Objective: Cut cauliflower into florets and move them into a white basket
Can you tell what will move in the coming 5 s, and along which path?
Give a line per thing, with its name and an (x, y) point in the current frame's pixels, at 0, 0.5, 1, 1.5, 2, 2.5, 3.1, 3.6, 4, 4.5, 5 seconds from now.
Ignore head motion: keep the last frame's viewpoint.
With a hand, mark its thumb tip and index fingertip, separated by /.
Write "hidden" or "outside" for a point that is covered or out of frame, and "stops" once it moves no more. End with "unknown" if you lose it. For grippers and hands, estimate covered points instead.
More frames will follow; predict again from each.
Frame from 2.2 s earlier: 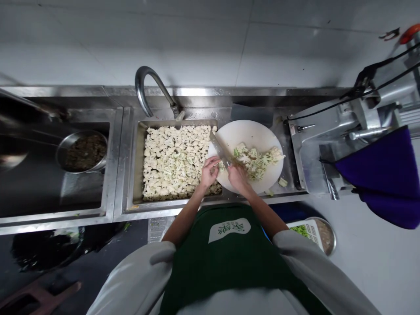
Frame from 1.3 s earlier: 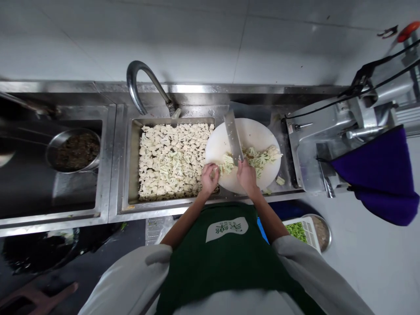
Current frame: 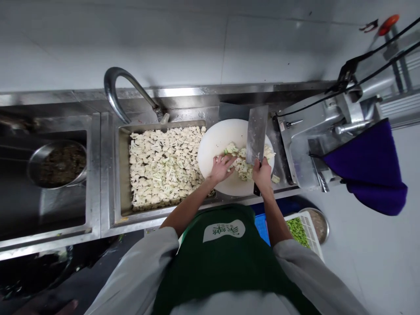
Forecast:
steel cleaver: (257, 134) (255, 139) (266, 146) (219, 154) (211, 148) (278, 146) (271, 153) (212, 154) stops
cauliflower sprig: (227, 162) (210, 167) hidden hidden hidden hidden hidden hidden hidden hidden hidden
cauliflower sprig: hidden (232, 147) (233, 147) (216, 167) (215, 169) hidden hidden hidden hidden hidden hidden
cauliflower sprig: hidden hidden hidden hidden hidden hidden (223, 163) (214, 169) (214, 170) stops
left hand: (234, 167)/(237, 158) (214, 173)/(214, 171) (232, 149)/(232, 144) (215, 170)/(213, 168) (213, 170)/(213, 167) (195, 171)/(198, 169) (222, 167)/(222, 159) (214, 174)/(214, 171) (212, 175)/(213, 174) (212, 177)/(213, 177) (212, 178)/(213, 177)
right hand: (258, 160)/(255, 161) (255, 164)/(254, 166) (264, 171)/(262, 173) (231, 179)/(230, 181) (223, 167)/(223, 169) (273, 170)/(270, 173) (267, 178)/(264, 181) (227, 178)/(226, 176) (227, 175)/(227, 176) (225, 176)/(225, 176) (224, 178)/(224, 176)

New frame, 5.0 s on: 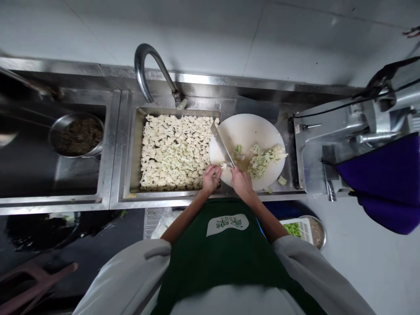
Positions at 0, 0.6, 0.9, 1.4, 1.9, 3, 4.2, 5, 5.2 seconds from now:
steel cleaver: (224, 144) (252, 135) (281, 149) (295, 160) (258, 150) (239, 138) (271, 155) (222, 151) (225, 149)
cauliflower sprig: (223, 166) (235, 164) (229, 160) hidden hidden hidden hidden hidden hidden
cauliflower sprig: hidden hidden hidden (253, 150) (226, 161) (227, 156) hidden hidden hidden
left hand: (220, 170)/(222, 170) (238, 173)/(237, 160) (231, 167)/(237, 165) (251, 152)/(254, 147) (223, 170)/(225, 170) (227, 161)/(226, 154) (224, 170)/(224, 163) (222, 169)/(223, 166) (224, 168)/(226, 164)
right hand: (232, 172)/(232, 170) (254, 164)/(253, 165) (277, 173)/(276, 177) (287, 182)/(283, 186) (259, 178)/(258, 179) (245, 161)/(244, 161) (267, 182)/(266, 184) (233, 178)/(230, 175) (236, 171)/(235, 172)

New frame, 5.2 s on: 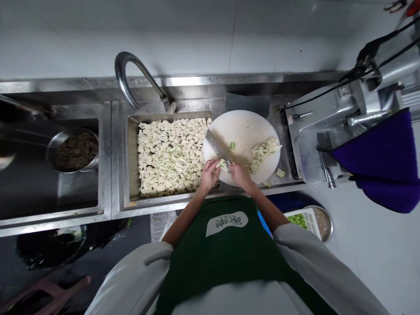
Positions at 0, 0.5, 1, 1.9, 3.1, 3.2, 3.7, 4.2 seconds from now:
steel cleaver: (219, 147) (215, 148) (245, 138) (295, 144) (253, 144) (242, 143) (301, 160) (247, 144)
cauliflower sprig: (222, 164) (220, 167) (237, 160) (237, 159) hidden hidden hidden hidden
cauliflower sprig: hidden hidden hidden hidden hidden hidden (250, 162) (213, 156)
left hand: (219, 166)/(221, 161) (216, 167)/(217, 168) (231, 157)/(232, 157) (240, 167)/(243, 163) (216, 169)/(217, 168) (208, 166)/(210, 164) (253, 171)/(255, 165) (210, 162)/(206, 158)
right hand: (232, 168)/(231, 169) (226, 170)/(224, 170) (249, 162)/(249, 162) (287, 167)/(282, 169) (254, 172)/(253, 174) (246, 169)/(245, 171) (291, 182)/(287, 185) (251, 171)/(250, 173)

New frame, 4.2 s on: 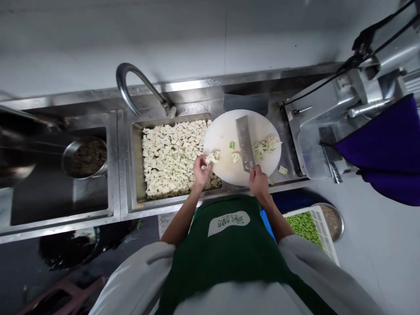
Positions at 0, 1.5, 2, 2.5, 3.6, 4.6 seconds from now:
steel cleaver: (245, 143) (264, 130) (258, 131) (257, 129) (289, 129) (254, 134)
cauliflower sprig: hidden (258, 150) (258, 150) (253, 158) hidden hidden
left hand: (210, 162)/(207, 158) (195, 168)/(191, 164) (249, 152)/(252, 150) (249, 161)/(248, 161) (260, 151)/(261, 149) (254, 156)/(254, 157)
right hand: (251, 170)/(250, 171) (268, 161)/(267, 158) (265, 159)/(262, 154) (266, 156)/(263, 158) (290, 156)/(288, 159) (264, 154)/(262, 156)

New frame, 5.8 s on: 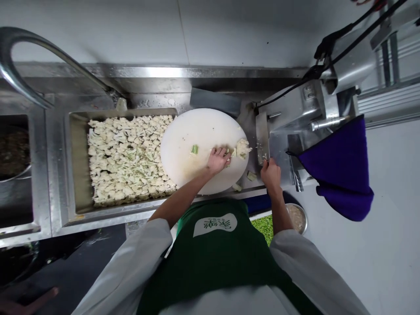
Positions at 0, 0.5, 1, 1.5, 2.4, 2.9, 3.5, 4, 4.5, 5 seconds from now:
steel cleaver: (262, 137) (249, 141) (228, 145) (229, 142) (222, 137) (209, 136) (241, 129) (222, 130) (258, 139) (258, 162)
large cauliflower chunk: (243, 148) (243, 148) (243, 148) (219, 155) (214, 155) (210, 157) (225, 149) (223, 151) (228, 150) (202, 154)
left hand: (230, 160)/(231, 156) (230, 157)/(229, 150) (125, 172)/(116, 173) (212, 156)/(214, 154) (204, 147)/(205, 145) (211, 156)/(210, 155) (222, 151)/(224, 149) (224, 151)/(226, 151) (230, 162)/(234, 149) (205, 154)/(207, 148)
right hand: (265, 163)/(264, 164) (256, 164)/(256, 164) (238, 169)/(239, 169) (240, 168)/(240, 169) (232, 162)/(232, 161) (222, 157)/(221, 157) (242, 158)/(241, 160) (229, 158)/(227, 155) (260, 164)/(258, 165) (259, 185)/(258, 187)

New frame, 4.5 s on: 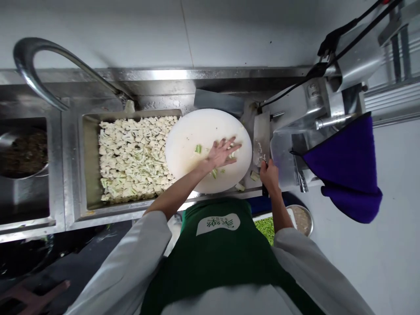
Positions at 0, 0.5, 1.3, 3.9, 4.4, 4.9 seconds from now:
steel cleaver: (262, 139) (261, 162) (206, 151) hidden hidden hidden
large cauliflower chunk: (232, 150) (205, 152) (139, 163) hidden hidden hidden
clear plastic bag of cauliflower heads: (157, 240) (157, 240) (157, 240) (157, 238) (169, 233) (170, 234)
left hand: (233, 162)/(237, 149) (209, 154)/(211, 148) (131, 161)/(116, 156) (155, 244)/(156, 241) (181, 231)/(183, 231) unknown
right hand: (263, 164)/(262, 165) (263, 185)/(261, 187) (222, 175)/(220, 171) unknown

